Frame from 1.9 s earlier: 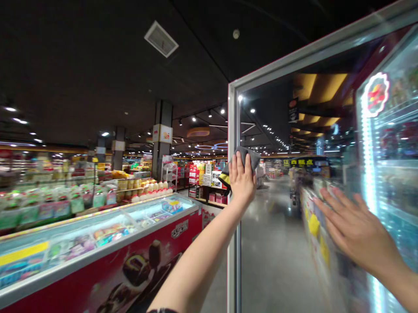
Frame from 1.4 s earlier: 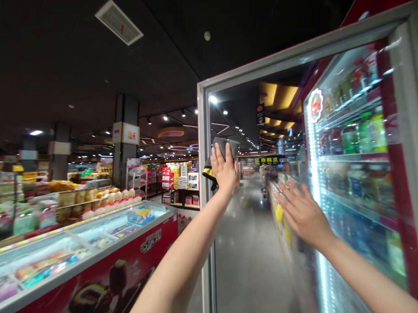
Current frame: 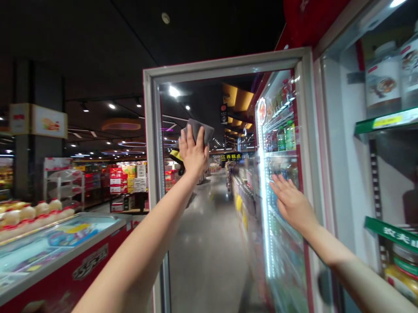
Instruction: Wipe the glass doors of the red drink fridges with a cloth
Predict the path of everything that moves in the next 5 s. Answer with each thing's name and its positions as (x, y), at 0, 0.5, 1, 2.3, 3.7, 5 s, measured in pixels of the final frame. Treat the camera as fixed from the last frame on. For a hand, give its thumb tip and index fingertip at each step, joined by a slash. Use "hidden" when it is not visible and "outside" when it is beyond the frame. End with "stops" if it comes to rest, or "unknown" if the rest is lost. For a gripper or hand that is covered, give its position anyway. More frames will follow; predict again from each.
grey and yellow cleaning cloth: (194, 142) (220, 156) (250, 164) (289, 146) (302, 173) (286, 176)
glass fridge door with grey frame: (232, 222) (224, 213) (221, 215) (231, 215) (237, 226) (220, 236)
left hand: (207, 147)/(202, 128) (228, 165)/(236, 149) (259, 177)/(273, 167) (301, 153)/(312, 140) (319, 188)/(331, 175) (307, 191)/(315, 175)
right hand: (281, 197)/(268, 181) (283, 196)/(267, 181) (295, 196)/(278, 187) (353, 179)/(337, 180) (380, 186)/(362, 187) (344, 180)/(329, 183)

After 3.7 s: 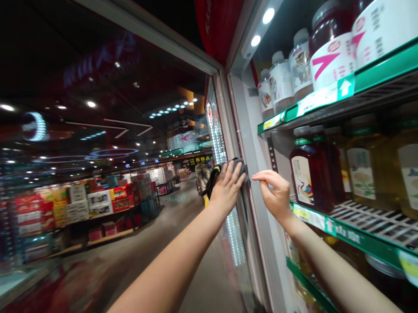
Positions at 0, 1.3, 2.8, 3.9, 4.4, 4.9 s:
grey and yellow cleaning cloth: (226, 175) (209, 180) (72, 252) outside outside outside
glass fridge door with grey frame: (144, 243) (120, 262) (160, 282) hidden hidden hidden
left hand: (238, 185)/(245, 173) (224, 191)/(230, 176) (124, 246)/(127, 213) (52, 312)/(18, 292) outside outside
right hand: (261, 178)/(251, 181) (241, 178)/(232, 181) (224, 206)/(215, 215) unknown

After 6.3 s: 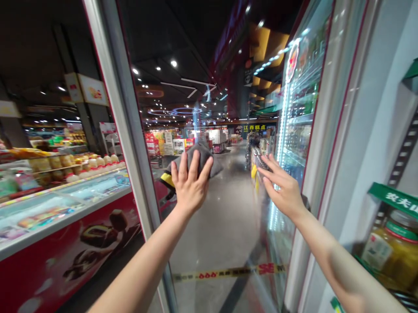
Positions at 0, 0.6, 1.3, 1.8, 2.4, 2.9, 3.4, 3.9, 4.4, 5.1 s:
grey and yellow cleaning cloth: (193, 168) (208, 177) (220, 153) (278, 162) (298, 165) (294, 176) (307, 175) (323, 154) (323, 149) (306, 166)
glass fridge door with grey frame: (219, 196) (223, 189) (223, 189) (222, 187) (212, 182) (207, 179) (213, 174) (215, 171) (218, 173) (219, 176)
left hand: (203, 175)/(205, 158) (217, 182)/(230, 169) (238, 165)/(246, 145) (283, 183)/(285, 153) (236, 172)/(244, 149) (239, 173)/(245, 150) (240, 171)/(246, 148) (239, 168)/(243, 145) (237, 167)/(241, 145) (235, 165)/(239, 144)
right hand: (266, 179)/(255, 169) (280, 181)/(271, 168) (298, 179)/(293, 164) (296, 174)/(297, 154) (277, 176)/(291, 152) (280, 178)/(286, 162) (299, 183)/(286, 171) (310, 158)/(302, 139) (306, 157)/(305, 135) (291, 177)/(295, 160)

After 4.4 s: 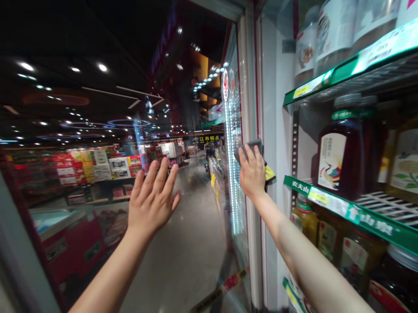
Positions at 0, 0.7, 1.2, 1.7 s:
grey and yellow cleaning cloth: (253, 159) (243, 176) (227, 192) (210, 197)
glass fridge door with grey frame: (153, 204) (156, 207) (163, 212) (168, 216)
right hand: (243, 168)/(239, 149) (235, 188)/(233, 172) (218, 201)/(215, 187) (204, 207)/(192, 196)

